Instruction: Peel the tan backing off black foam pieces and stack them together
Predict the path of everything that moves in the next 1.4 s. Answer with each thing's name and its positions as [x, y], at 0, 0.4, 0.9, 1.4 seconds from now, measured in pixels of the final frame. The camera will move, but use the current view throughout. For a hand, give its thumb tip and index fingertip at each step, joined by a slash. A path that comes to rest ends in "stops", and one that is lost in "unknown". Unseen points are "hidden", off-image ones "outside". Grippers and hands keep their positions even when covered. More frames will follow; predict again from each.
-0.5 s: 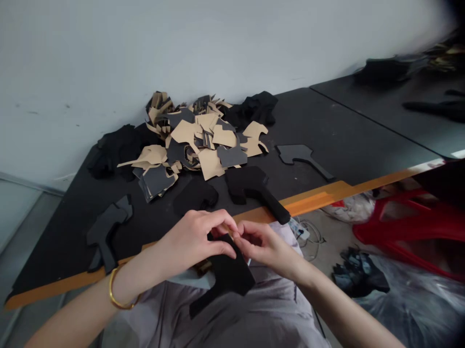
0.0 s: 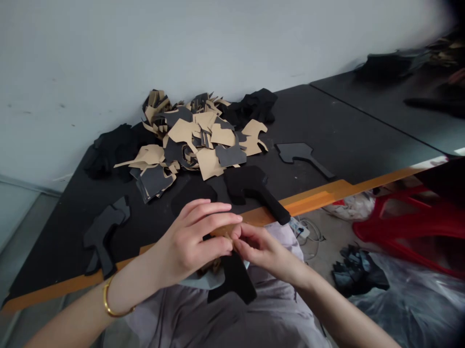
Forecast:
black foam piece: [234, 273] [235, 258] [235, 254] [237, 264]
tan backing paper: [225, 230] [229, 242] [235, 240] [235, 240]
left hand: [226, 241]/[231, 248] [225, 243]/[229, 252] [227, 252]/[231, 260] [231, 256]/[235, 261]
right hand: [231, 240]/[237, 249] [236, 234]/[239, 247] [244, 259]/[245, 261] [248, 259]/[243, 262]

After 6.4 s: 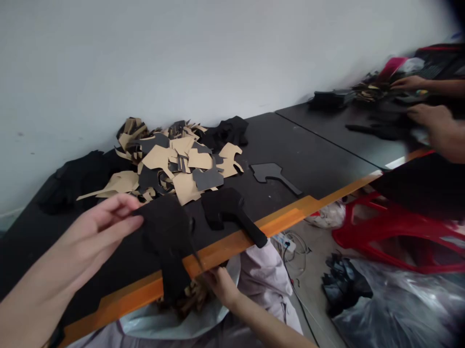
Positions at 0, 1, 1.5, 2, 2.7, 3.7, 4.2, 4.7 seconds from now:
black foam piece: [166, 227] [217, 190] [221, 190] [220, 196] [220, 199] stops
left hand: [145, 215]/[140, 213] [203, 181]/[200, 181] [206, 185]/[203, 183] [207, 192]/[204, 188] [208, 196]/[205, 193] stops
right hand: [201, 273]/[198, 279] [262, 225]/[252, 217] [263, 221]/[262, 214] [259, 230]/[252, 220] stops

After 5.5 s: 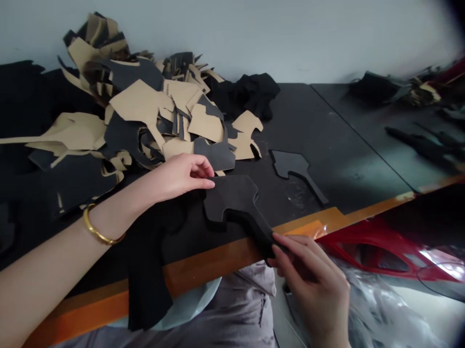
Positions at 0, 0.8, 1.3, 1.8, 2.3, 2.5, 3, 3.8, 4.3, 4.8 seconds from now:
right hand: [278, 250]/[273, 238] [276, 246]/[265, 236] [281, 244]/[272, 235] [276, 248]/[271, 239] [276, 247]/[266, 238] [276, 245]/[265, 235] [277, 244]/[267, 237] [276, 244]/[264, 237] [273, 249]/[262, 239] [283, 246]/[274, 237]

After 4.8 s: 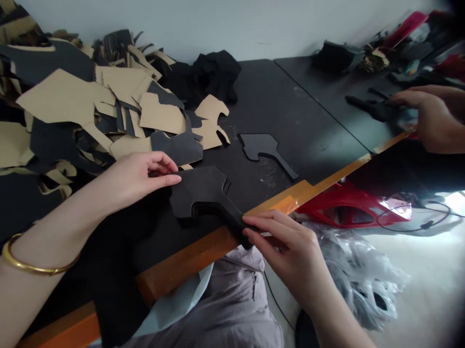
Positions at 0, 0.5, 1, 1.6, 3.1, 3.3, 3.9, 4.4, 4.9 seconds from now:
black foam piece: [201, 189] [200, 190] [200, 191] [200, 191] [198, 187] [200, 185] [184, 193] [198, 191] [201, 194]
black foam piece: [178, 147] [178, 147] [178, 147] [178, 147] [178, 147] [178, 147] [178, 147] [159, 125] hidden
left hand: [183, 177]/[174, 174] [184, 178]/[174, 175] [184, 179]/[175, 174] [184, 179]/[175, 173] [181, 182]/[176, 176] [177, 179]/[174, 176] [168, 150]/[162, 136] [156, 131]/[153, 113] unknown
right hand: [251, 230]/[241, 223] [246, 233]/[236, 225] [247, 232]/[235, 226] [261, 248]/[247, 231] [181, 243]/[173, 205] [182, 248]/[171, 206] [193, 223]/[190, 182] [227, 214]/[220, 195] [236, 207]/[226, 197]

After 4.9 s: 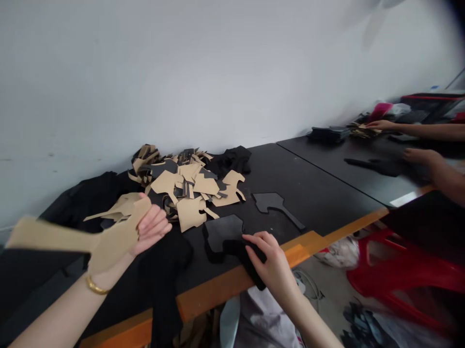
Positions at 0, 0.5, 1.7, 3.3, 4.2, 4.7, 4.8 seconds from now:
black foam piece: [225, 232] [235, 234] [268, 208] [263, 205] [276, 230] [282, 247] [279, 225]
black foam piece: [116, 240] [185, 286] [181, 302] [175, 240] stops
left hand: [157, 193]/[150, 227] [216, 234]/[212, 238] [184, 279]/[181, 249] unknown
right hand: [248, 244]/[242, 237] [264, 256]/[263, 249] [189, 322]/[203, 251] [278, 201]/[274, 202] [281, 221]/[280, 210] [278, 230]/[277, 227] [286, 225]/[284, 224]

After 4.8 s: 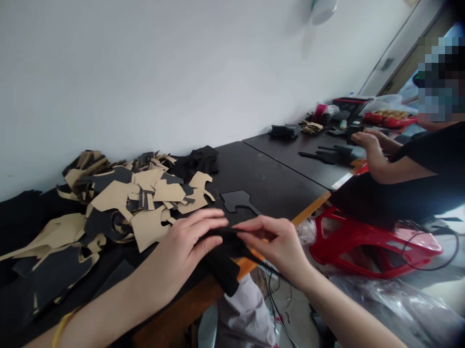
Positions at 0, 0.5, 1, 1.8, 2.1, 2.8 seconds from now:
black foam piece: [231, 235] [229, 212] [213, 227] stops
black foam piece: [120, 275] [115, 301] outside outside outside outside
left hand: [218, 236]/[221, 223] [115, 277]/[116, 260] [118, 300]/[108, 306] outside outside outside
right hand: [244, 230]/[242, 228] [235, 227]/[229, 213] [156, 312]/[143, 300] outside outside outside

